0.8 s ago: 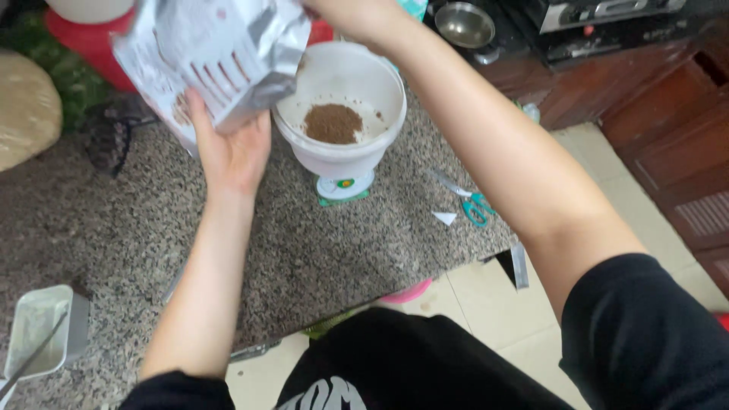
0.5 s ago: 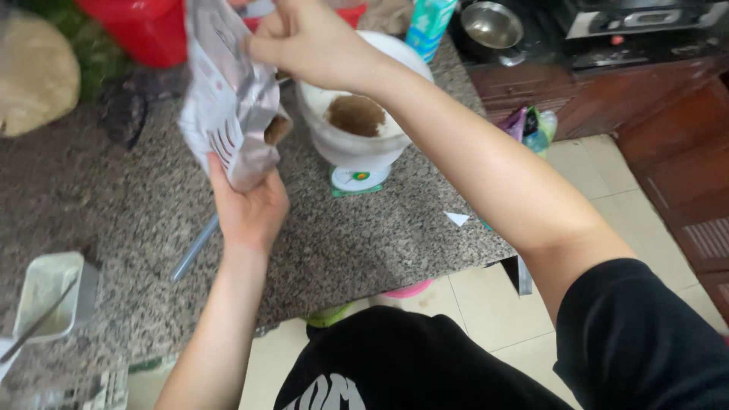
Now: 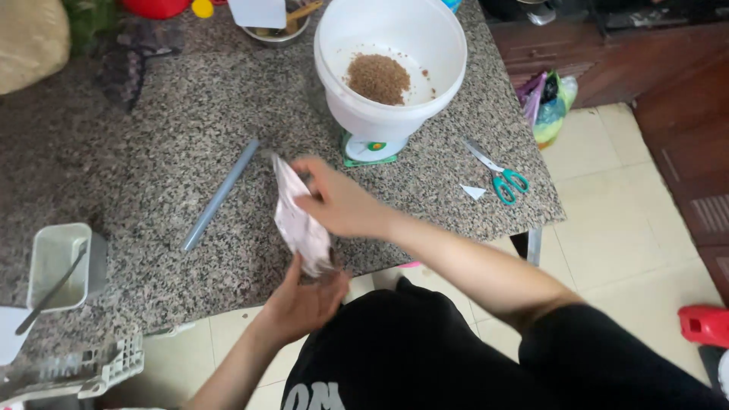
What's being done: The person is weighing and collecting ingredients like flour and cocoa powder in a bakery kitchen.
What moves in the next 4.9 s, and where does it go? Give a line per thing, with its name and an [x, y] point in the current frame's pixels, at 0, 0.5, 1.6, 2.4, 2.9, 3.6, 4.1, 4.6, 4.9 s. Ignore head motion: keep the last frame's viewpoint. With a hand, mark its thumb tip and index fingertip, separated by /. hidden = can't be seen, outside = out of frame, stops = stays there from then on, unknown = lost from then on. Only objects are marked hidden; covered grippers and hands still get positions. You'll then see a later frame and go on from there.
silver bag of brown sugar: [302, 219] [470, 230] outside outside outside outside hidden hidden hidden
left hand: [285, 248]/[326, 256] [403, 249]/[414, 225] outside outside outside outside outside outside outside
right hand: [298, 204]/[294, 167] [504, 221]/[523, 207] outside outside outside outside outside outside outside

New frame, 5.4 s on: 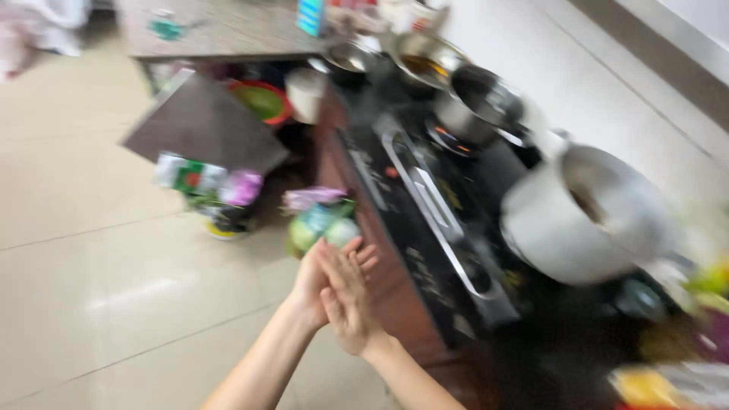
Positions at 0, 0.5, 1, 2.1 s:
left hand: [320, 237]/[359, 237] [126, 132]/[146, 128] [133, 77]/[131, 75] [157, 58]/[159, 29]
right hand: [326, 288]/[323, 250] [215, 164]/[204, 175] outside/[216, 3] outside

